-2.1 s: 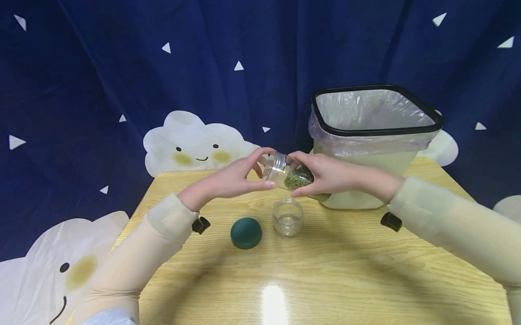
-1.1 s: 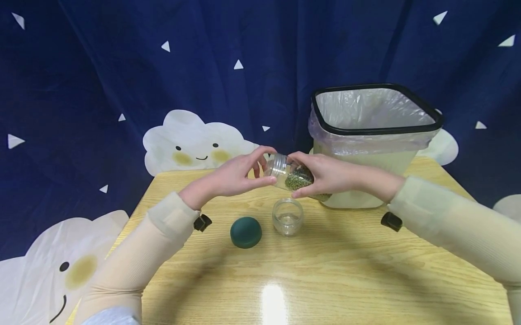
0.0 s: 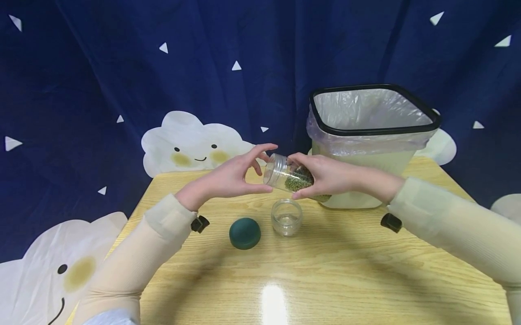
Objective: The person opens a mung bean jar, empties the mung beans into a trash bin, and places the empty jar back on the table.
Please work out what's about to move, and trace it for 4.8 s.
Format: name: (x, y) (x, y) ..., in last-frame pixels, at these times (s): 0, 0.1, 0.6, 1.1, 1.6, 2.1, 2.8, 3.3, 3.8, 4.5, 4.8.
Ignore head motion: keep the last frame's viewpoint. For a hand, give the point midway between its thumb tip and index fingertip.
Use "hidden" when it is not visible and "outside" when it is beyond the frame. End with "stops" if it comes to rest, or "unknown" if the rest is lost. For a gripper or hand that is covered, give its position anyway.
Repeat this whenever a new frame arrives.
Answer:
clear jar lid: (274, 170) (273, 170) (273, 172) (272, 172) (272, 172) (271, 174) (273, 172) (273, 173) (269, 170) (237, 178) (227, 188)
left hand: (278, 168) (278, 170) (277, 171) (277, 173) (277, 173) (277, 174) (278, 169) (279, 172) (274, 167) (244, 178) (233, 187)

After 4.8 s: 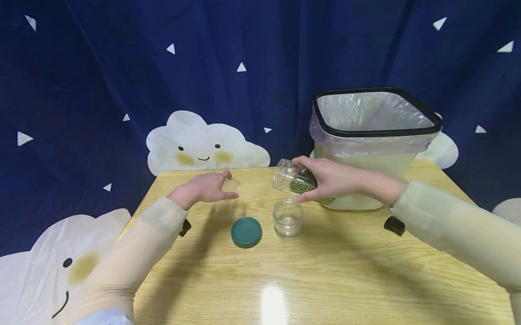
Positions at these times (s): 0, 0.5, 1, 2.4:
clear jar lid: (230, 187) (218, 208) (214, 212) hidden
left hand: (236, 187) (224, 205) (220, 214) unknown

